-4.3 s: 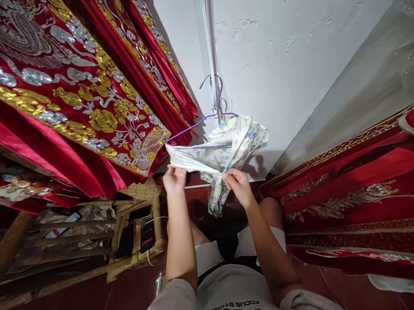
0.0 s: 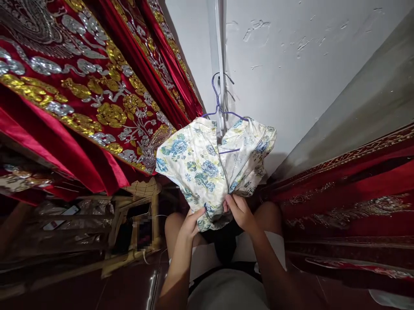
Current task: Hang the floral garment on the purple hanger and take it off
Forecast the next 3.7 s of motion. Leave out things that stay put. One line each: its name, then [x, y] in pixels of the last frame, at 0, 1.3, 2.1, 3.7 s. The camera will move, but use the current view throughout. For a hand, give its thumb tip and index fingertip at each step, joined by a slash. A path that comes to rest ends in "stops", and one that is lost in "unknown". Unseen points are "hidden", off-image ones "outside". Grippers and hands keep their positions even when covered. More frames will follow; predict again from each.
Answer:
floral garment: [213, 172] [223, 167] [224, 162] [215, 173]
right hand: [226, 195]/[226, 210] [223, 135]/[223, 148] [226, 187]/[225, 198] [245, 149]/[249, 152]

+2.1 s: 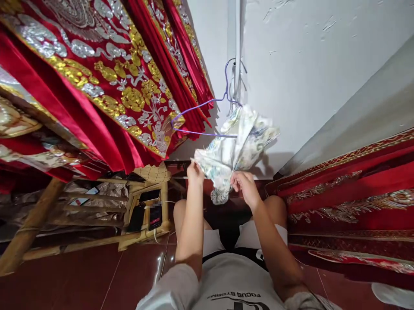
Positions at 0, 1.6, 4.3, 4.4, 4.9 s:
floral garment: [233, 151] [224, 161] [230, 150] [224, 152] [223, 157]
purple hanger: [223, 112] [223, 112] [252, 101] [235, 103] [236, 119]
right hand: [234, 175]/[233, 185] [255, 139]/[259, 142] [273, 131]/[287, 94] [264, 132]/[274, 92] [234, 177]/[233, 188]

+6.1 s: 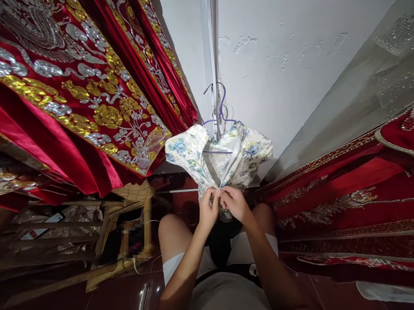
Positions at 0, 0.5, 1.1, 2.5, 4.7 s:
floral garment: [219, 162] [223, 164] [217, 158] [216, 191] [227, 171]
left hand: [219, 194]/[219, 197] [224, 188]/[225, 186] [181, 132]/[183, 137] [211, 194]/[213, 189] [179, 139]/[182, 141]
right hand: [219, 189]/[220, 195] [228, 141]/[226, 146] [219, 162]/[225, 168] [222, 171]/[219, 165] [262, 146]/[252, 150]

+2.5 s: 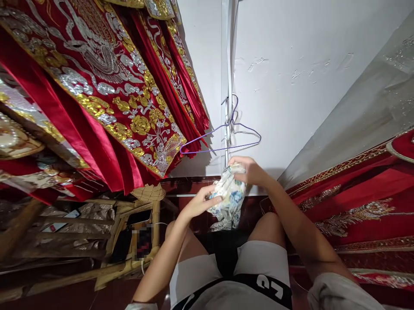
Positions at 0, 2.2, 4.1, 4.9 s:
floral garment: [228, 195] [239, 177] [217, 179] [228, 170]
left hand: [223, 197]/[225, 193] [195, 145]/[197, 147] unknown
right hand: [235, 176]/[232, 170] [273, 154]/[262, 157] [224, 203]/[225, 218] [235, 162]/[237, 174]

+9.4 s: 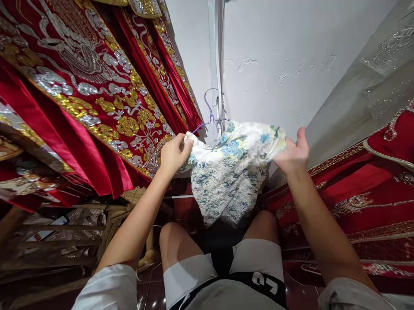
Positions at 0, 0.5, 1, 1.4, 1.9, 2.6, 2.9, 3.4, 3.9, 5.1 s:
floral garment: [230, 171] [186, 212] [221, 169] [219, 173] [215, 174] [222, 167] [225, 162] [223, 173] [219, 167] [236, 184]
purple hanger: [213, 127] [178, 174] [242, 127] [222, 137] stops
left hand: [192, 142]/[189, 143] [184, 132]/[201, 144] [187, 162]/[195, 161] [203, 189]/[200, 183] [206, 199]/[202, 189] [221, 199]/[224, 199] [224, 189]/[224, 189] [226, 195]/[226, 196] [205, 133]/[208, 135] [216, 177]/[218, 183]
right hand: [301, 124]/[261, 129] [218, 190]/[215, 160] [257, 155]/[264, 128] [242, 177]/[244, 161] [220, 194]/[222, 202] [223, 196]/[225, 205] [220, 183]/[220, 190] [226, 137]/[225, 144] [223, 163]/[225, 170] unknown

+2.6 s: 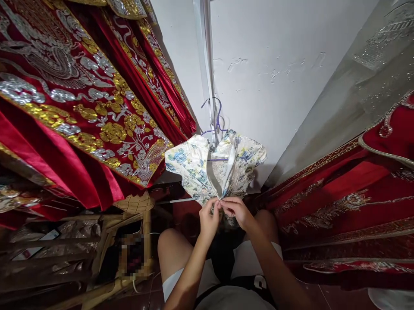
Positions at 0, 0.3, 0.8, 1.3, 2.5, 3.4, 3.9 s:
floral garment: [217, 170] [220, 165] [218, 176] [213, 170] [233, 186] [208, 195] [219, 180]
left hand: [218, 203]/[221, 202] [221, 193]/[221, 192] [223, 198]/[224, 200] [197, 136]/[200, 138] [211, 181]/[215, 187] [182, 194]/[177, 201] [181, 169]/[176, 176]
right hand: [220, 200]/[223, 209] [215, 187]/[216, 194] [219, 139]/[218, 146] [218, 166]/[221, 173] unknown

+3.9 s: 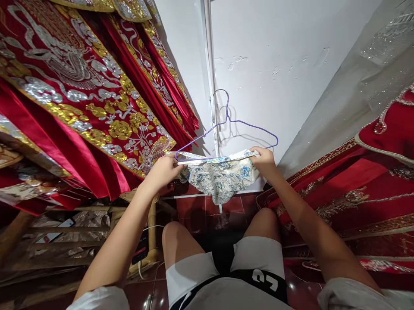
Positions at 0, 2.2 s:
floral garment: [219, 176] [215, 202]
purple hanger: [228, 136] [203, 169]
left hand: [183, 165]/[178, 171] [205, 153]/[209, 157]
right hand: [251, 158]/[247, 156] [232, 212]/[220, 183]

